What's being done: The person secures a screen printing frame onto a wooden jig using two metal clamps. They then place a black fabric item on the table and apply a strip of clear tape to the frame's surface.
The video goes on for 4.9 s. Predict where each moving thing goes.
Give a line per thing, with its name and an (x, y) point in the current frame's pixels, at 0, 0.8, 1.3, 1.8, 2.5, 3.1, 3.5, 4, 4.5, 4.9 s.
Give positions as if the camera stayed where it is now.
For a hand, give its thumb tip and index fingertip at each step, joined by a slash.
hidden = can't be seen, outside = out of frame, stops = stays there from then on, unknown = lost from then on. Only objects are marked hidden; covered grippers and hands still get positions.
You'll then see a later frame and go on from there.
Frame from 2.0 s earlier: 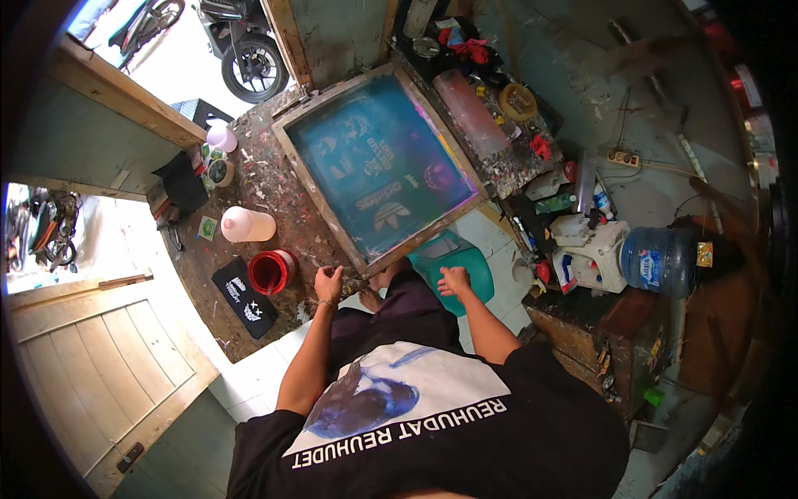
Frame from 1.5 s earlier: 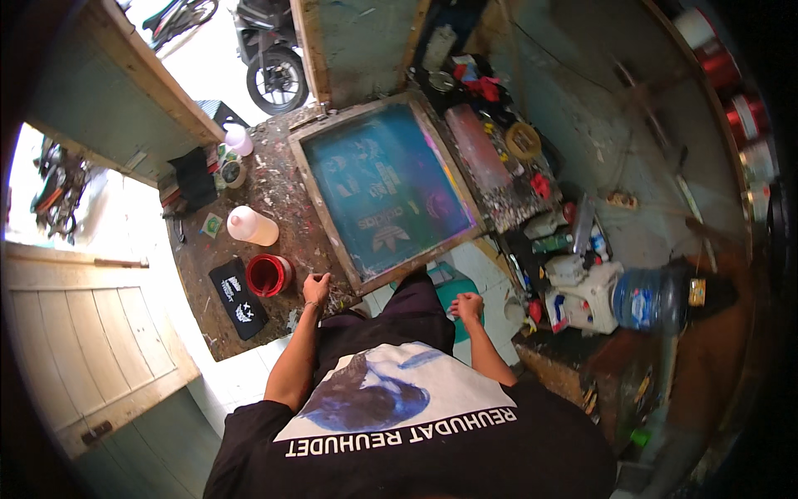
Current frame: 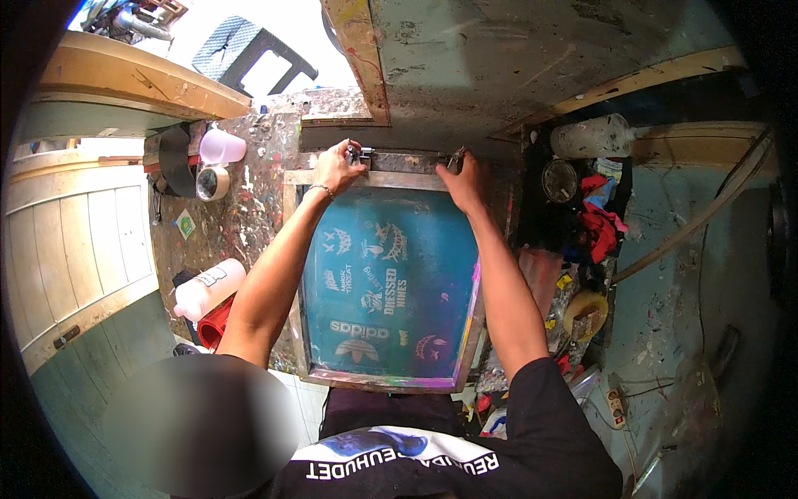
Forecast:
wooden screen printing frame with blue mesh: (388, 279) (389, 272) (392, 272) (390, 271) (392, 272) (391, 271) (401, 266) (390, 257) stops
metal hinge clamp with wing nut: (454, 161) (454, 164) (457, 164) (456, 163) (456, 163) (456, 162) (483, 166) (473, 160) stops
right hand: (437, 168)/(458, 151) (450, 185)/(461, 151) (450, 187)/(466, 151) (476, 261)/(500, 252) (476, 260)/(499, 248) (452, 175)/(485, 158) (477, 167)/(482, 158) (484, 153)/(471, 150) (481, 165)/(481, 164) (474, 151)/(472, 134)

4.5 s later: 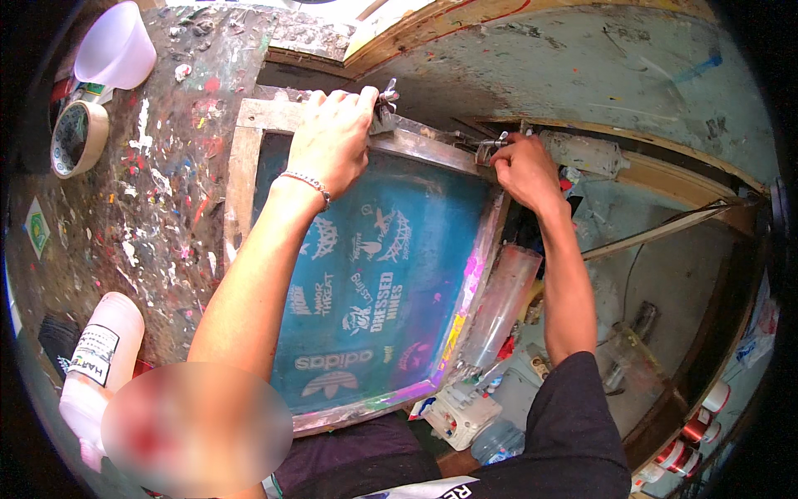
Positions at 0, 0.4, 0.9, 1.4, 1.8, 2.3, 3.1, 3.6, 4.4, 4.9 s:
wooden screen printing frame with blue mesh: (369, 262) (370, 264) (370, 267) (384, 271) (375, 273) (383, 274) (382, 272) (375, 279) (381, 280) (386, 274)
metal hinge clamp with wing nut: (384, 111) (382, 111) (375, 113) (362, 112) (362, 110) (356, 105) (347, 107) (348, 99) (343, 99) (340, 99)
metal hinge clamp with wing nut: (489, 151) (484, 151) (485, 146) (475, 148) (469, 149) (462, 141) (459, 146) (473, 136) (466, 138) (462, 139)
left hand: (355, 142)/(370, 90) (353, 144)/(369, 88) (355, 145)/(370, 92) (347, 145)/(357, 94) (352, 143)/(353, 91) (357, 137)/(363, 95) (343, 139)/(355, 88) (333, 124)/(348, 87) (338, 117)/(338, 83) (333, 127)/(331, 84)
right hand: (502, 159)/(495, 157) (501, 142)/(499, 122) (467, 160)/(482, 136) (477, 170)/(481, 136) (468, 171)/(478, 145) (457, 154)/(467, 135) (456, 167)/(480, 132) (468, 158)/(478, 121) (485, 151)/(506, 101) (481, 148)/(487, 105)

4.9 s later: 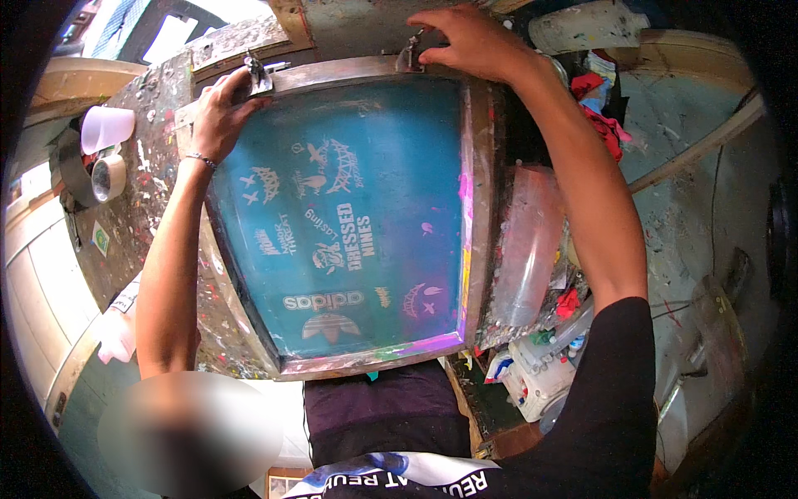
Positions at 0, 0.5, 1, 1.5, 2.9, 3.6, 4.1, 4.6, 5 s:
left hand: (262, 101)/(248, 70) (262, 98)/(250, 70) (277, 86)/(266, 65) (276, 94)/(259, 50) (219, 83)/(206, 66) (227, 230)/(201, 216) (230, 225)/(209, 213) (235, 228)/(208, 213) (239, 182)/(200, 161)
right hand: (423, 56)/(407, 11) (440, 77)/(433, 28) (443, 77)/(434, 54) (390, 75)/(413, 20) (463, 87)/(482, 55) (475, 181)/(503, 164) (478, 180)/(507, 160) (480, 178)/(509, 157) (475, 151)/(510, 114)

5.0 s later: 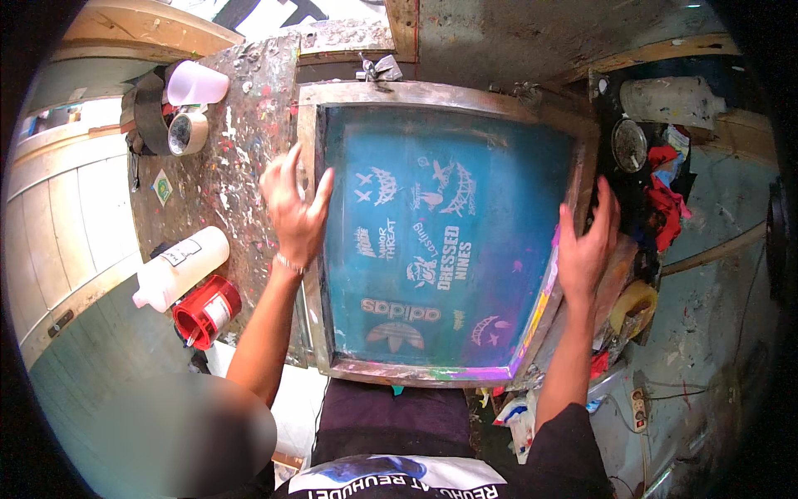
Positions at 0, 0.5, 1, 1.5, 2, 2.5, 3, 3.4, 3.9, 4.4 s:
metal hinge clamp with wing nut: (380, 70) (381, 62) (372, 70) (344, 56) (364, 68) (364, 68) (387, 69) (386, 69) (384, 69) (378, 78)
metal hinge clamp with wing nut: (527, 92) (516, 88) (497, 81) (527, 96) (563, 116) (563, 116) (528, 94) stops
left hand: (335, 174)/(299, 142) (386, 71)/(378, 40) (349, 71)/(350, 46) (303, 56)/(292, 27) (269, 114)/(246, 99) (319, 106)/(297, 66) (394, 74)/(390, 49) (393, 80)/(386, 42) (401, 98)/(395, 48) (378, 100)/(377, 68)
right hand: (564, 204)/(602, 176) (502, 94)/(514, 75) (480, 82)/(486, 81) (488, 71)/(499, 58) (511, 287)/(542, 269) (554, 284)/(580, 264) (512, 97)/(528, 71) (513, 96)/(520, 82) (515, 96)/(523, 84) (517, 105)/(528, 93)

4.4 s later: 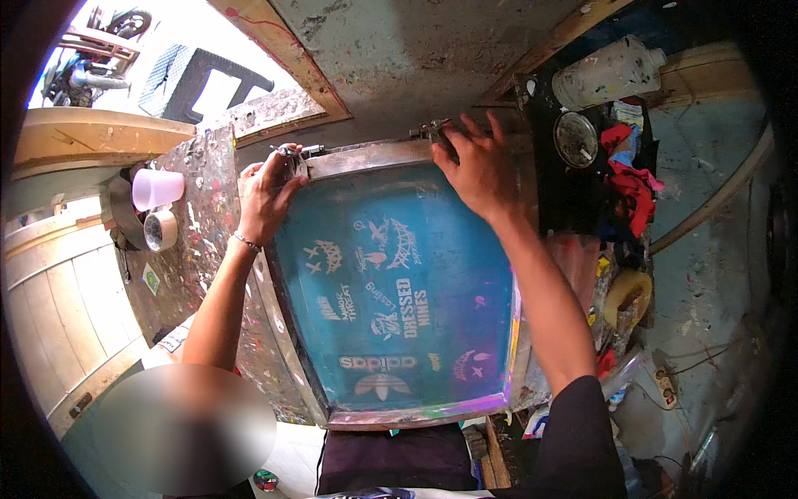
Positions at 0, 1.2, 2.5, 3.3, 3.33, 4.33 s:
metal hinge clamp with wing nut: (436, 132) hidden hidden hidden hidden (420, 147)
left hand: (305, 177)/(297, 147) (316, 173)/(299, 143) (324, 171)/(313, 147) (321, 164)/(308, 146) stops
right hand: (433, 144)/(443, 127) (332, 151)/(306, 114) (304, 146)/(320, 133) (296, 141)/(314, 126) (296, 140)/(313, 125) (311, 141)/(295, 139)

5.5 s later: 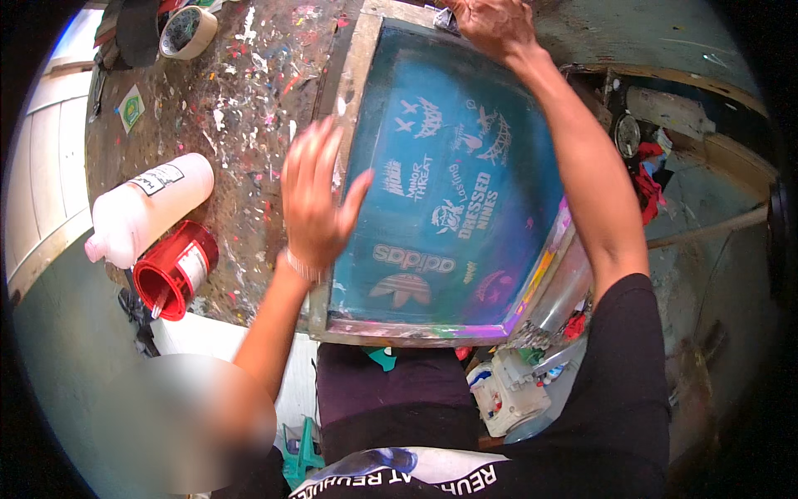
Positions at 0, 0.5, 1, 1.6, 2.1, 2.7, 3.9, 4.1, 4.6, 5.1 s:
wooden screen printing frame with blue mesh: (449, 190) (468, 190) (464, 194) (464, 188) (445, 184) hidden (440, 188) (435, 190) (443, 193) (445, 188)
metal hinge clamp with wing nut: (446, 20) (469, 15) (463, 16) (454, 17) (447, 22) (442, 20) (436, 16) stops
left hand: (370, 172)/(339, 126) (349, 284)/(327, 254) (343, 281)/(330, 253) (340, 285)/(319, 257) (325, 292)/(307, 265) unknown
right hand: outside/(459, 4) outside/(493, 10) outside/(497, 11) (489, 20)/outside (471, 15)/outside (453, 16)/outside (568, 61)/(570, 63) (564, 51)/(575, 59) (580, 69)/(579, 56) (568, 63)/(567, 46)

